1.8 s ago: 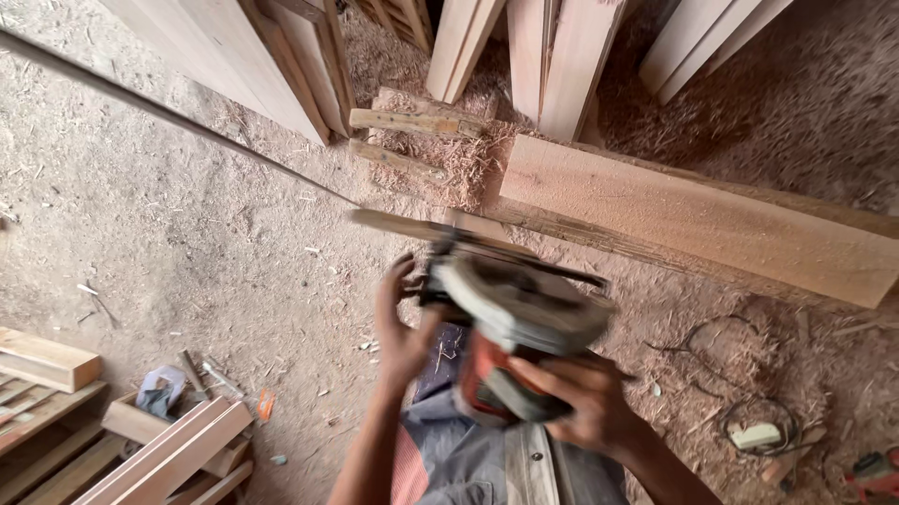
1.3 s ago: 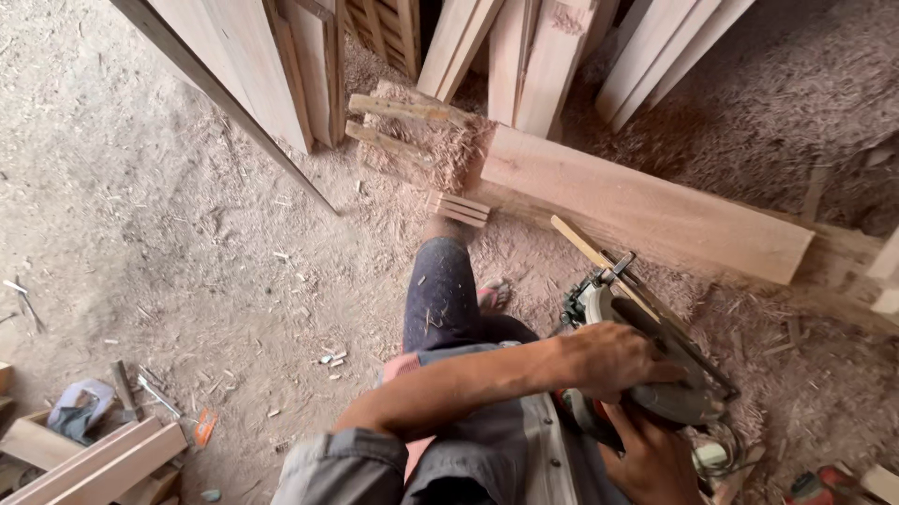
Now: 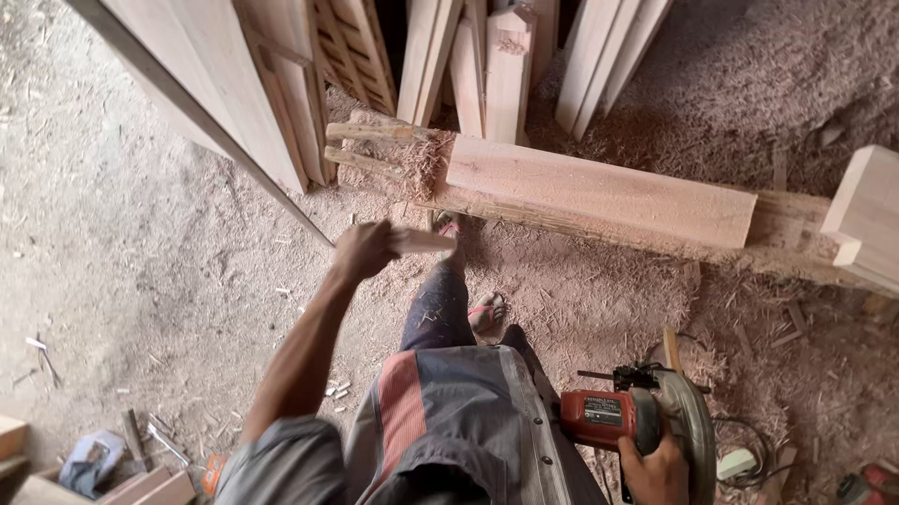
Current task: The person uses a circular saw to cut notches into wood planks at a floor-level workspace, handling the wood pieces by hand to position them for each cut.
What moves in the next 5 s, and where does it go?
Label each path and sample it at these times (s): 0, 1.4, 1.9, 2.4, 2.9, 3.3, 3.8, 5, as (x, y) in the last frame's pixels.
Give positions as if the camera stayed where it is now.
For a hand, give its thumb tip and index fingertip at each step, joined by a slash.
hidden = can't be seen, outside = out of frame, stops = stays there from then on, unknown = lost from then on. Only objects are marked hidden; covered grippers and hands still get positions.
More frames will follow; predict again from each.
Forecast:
red and grey circular saw: (649, 421) (616, 434) (589, 446) (568, 462) (607, 462) (625, 429) (638, 398) (596, 309)
notched wooden plank: (419, 241) (522, 38) (576, 66) (561, 90) stops
smooth rectangular wooden plank: (598, 192) (598, 192) (598, 192) (598, 192) (497, 235) (360, 320) (395, 290) (426, 220)
left hand: (398, 249)/(390, 241) (436, 6)/outside (567, 42)/(575, 2) (570, 202)/(588, 157) (474, 249)/(499, 227) (351, 317)/(351, 332) (386, 262)/(409, 275) (441, 225)/(455, 233)
right hand: (625, 437)/(658, 406) (595, 437)/(633, 423) (558, 446)/(612, 442) (537, 453)/(587, 470) (574, 446)/(623, 448) (599, 443)/(639, 412) (607, 423)/(632, 373) (598, 364)/(611, 325)

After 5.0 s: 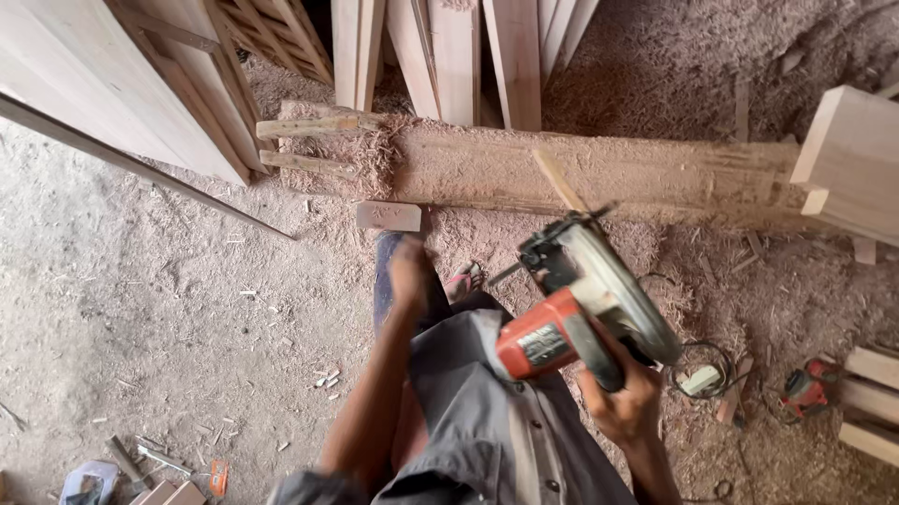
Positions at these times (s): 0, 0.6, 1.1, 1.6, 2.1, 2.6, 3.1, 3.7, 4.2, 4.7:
red and grey circular saw: (583, 309) (543, 288) (544, 286) (489, 272) (471, 263) (450, 265) (432, 264) (407, 261) (375, 263) (463, 269)
left hand: (409, 231)/(425, 233) (493, 245)/(472, 264) (491, 252)/(472, 261) (421, 262)/(390, 235) (407, 263)/(389, 237) (384, 267)/(375, 242) (366, 269)/(353, 245) (337, 269)/(322, 244) (301, 269)/(287, 245) (311, 253)/(331, 245)
right hand: (590, 364)/(600, 325) (545, 342)/(537, 298) (547, 343)/(531, 295) (510, 318)/(479, 281) (500, 308)/(493, 292) (483, 316)/(473, 290) (467, 313)/(455, 293) (441, 315)/(430, 291) (389, 311)/(386, 287) (476, 347)/(454, 286)

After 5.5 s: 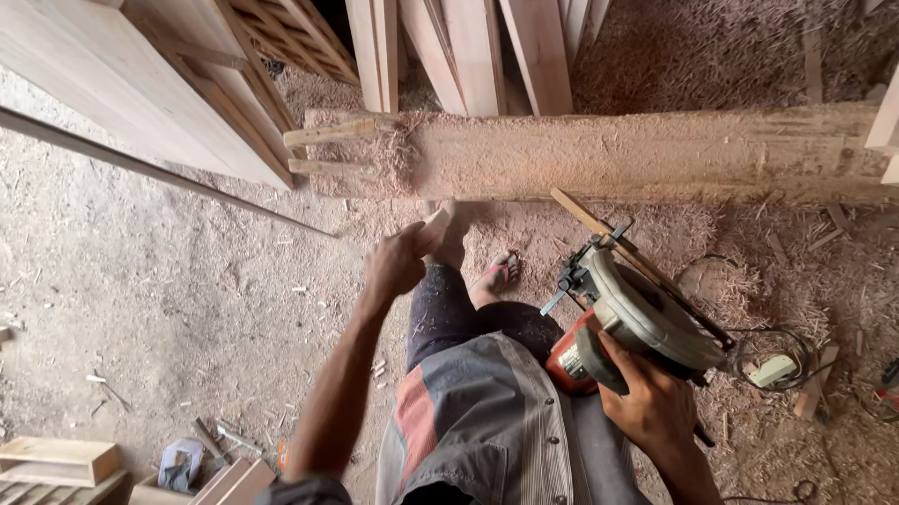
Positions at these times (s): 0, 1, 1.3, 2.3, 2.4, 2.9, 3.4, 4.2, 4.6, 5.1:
red and grey circular saw: (629, 320) (587, 281) (526, 262) (463, 253) (456, 253) (433, 253) (410, 253) (572, 283) (649, 350) (645, 329)
smooth rectangular wooden plank: (433, 229) (419, 217) (417, 214) (417, 214) (417, 214) (417, 214) (417, 214) (417, 214) (409, 216) (303, 282)
left hand: (411, 254)/(423, 231) (393, 218)/(409, 199) (424, 259)/(397, 240) (404, 260)/(391, 239) (399, 259)/(386, 237) (374, 260)/(364, 238) (351, 261)/(341, 241) (370, 222)/(417, 227) (383, 195)/(420, 179) (331, 280)/(324, 274)
right hand: (604, 373)/(603, 331) (577, 345)/(562, 303) (536, 315)/(520, 280) (489, 302)/(481, 279) (482, 301)/(476, 281) (454, 307)/(449, 283) (427, 304)/(421, 278) (558, 342)/(548, 294) (614, 408)/(617, 363) (630, 376)/(625, 341)

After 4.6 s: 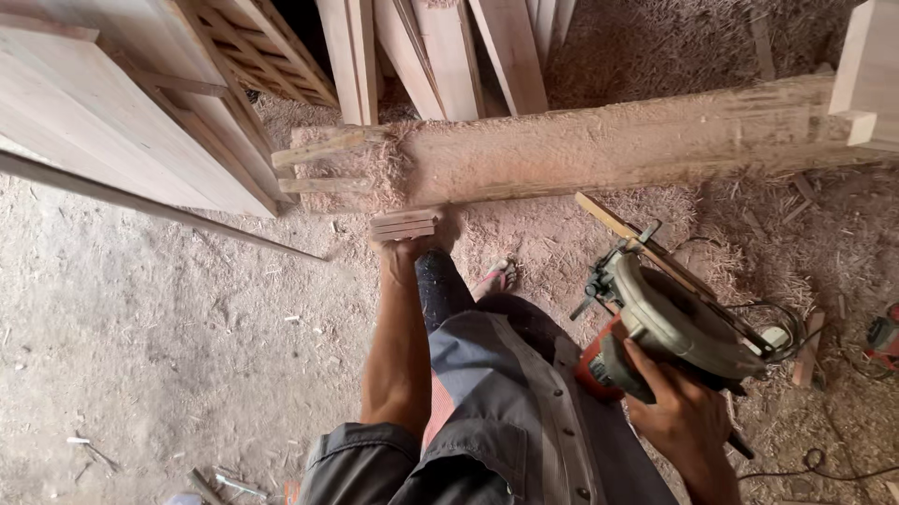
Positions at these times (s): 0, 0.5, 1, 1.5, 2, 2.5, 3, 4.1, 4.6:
red and grey circular saw: (663, 325) (658, 305) (653, 287) (671, 306) (669, 304) (580, 265) (496, 247) (467, 253) (446, 256)
smooth rectangular wooden plank: (405, 226) (306, 302) (174, 379) (357, 258) (423, 220) (410, 220) stops
left hand: (378, 207)/(413, 188) (336, 295)/(325, 292) (154, 396)/(115, 422) (387, 235)/(315, 257) (445, 212)/(374, 212) (417, 233)/(366, 225) (436, 254)/(412, 234) (405, 266)/(390, 245) (385, 267)/(373, 247)
right hand: (636, 388)/(635, 342) (649, 354)/(640, 319) (643, 337)/(632, 301) (661, 353)/(656, 312) (660, 361)/(651, 320) (598, 318)/(587, 280) (521, 281)/(504, 261) (500, 293)/(493, 278) (483, 303)/(471, 279)

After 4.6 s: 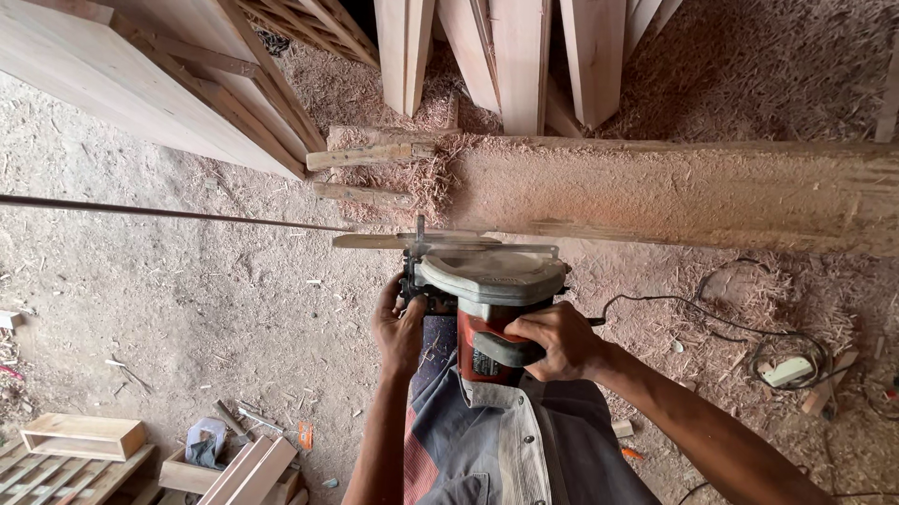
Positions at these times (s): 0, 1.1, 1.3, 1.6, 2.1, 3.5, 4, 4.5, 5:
red and grey circular saw: (486, 297) (443, 295) (416, 291) (469, 330) (713, 397) (613, 338) (540, 299) (525, 302) (501, 303)
left hand: (420, 298)/(408, 271) (378, 297)/(364, 271) (350, 294)/(335, 270) (354, 317)/(350, 288) (457, 214)/(467, 215) (447, 287)/(421, 270) (470, 299)/(450, 270) (458, 299)/(441, 271) (433, 302)/(421, 275)
right hand: (520, 359)/(511, 334) (471, 355)/(460, 332) (437, 353)/(422, 325) (480, 397)/(464, 362) (681, 442)/(692, 406) (612, 391)/(604, 356) (565, 353)/(563, 339) (560, 363)/(553, 336) (534, 366)/(526, 341)

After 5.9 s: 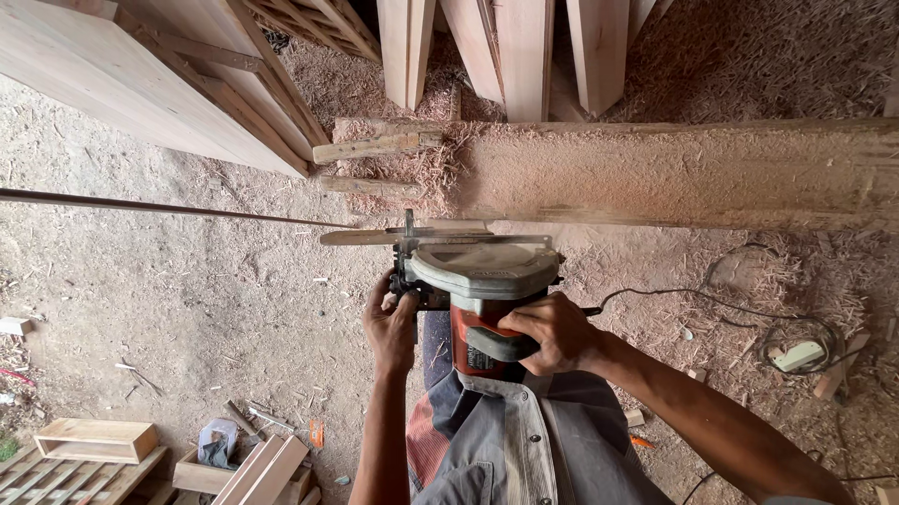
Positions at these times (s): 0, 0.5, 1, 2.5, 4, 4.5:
red and grey circular saw: (478, 289) (444, 292) (469, 337) (744, 377) (746, 370) (763, 389)
smooth rectangular wooden plank: (455, 226) (455, 226) (455, 226) (356, 336) (269, 397) (297, 399)
left hand: (412, 294)/(396, 268) (379, 295)/(362, 271) (336, 335)/(328, 299) (354, 329)/(359, 293) (225, 425)/(224, 408) (260, 386)/(270, 358)
right hand: (518, 351)/(504, 326) (476, 349)/(465, 329) (517, 416)/(480, 371) (719, 427)/(721, 382) (717, 403)/(730, 355) (734, 415)/(761, 369)

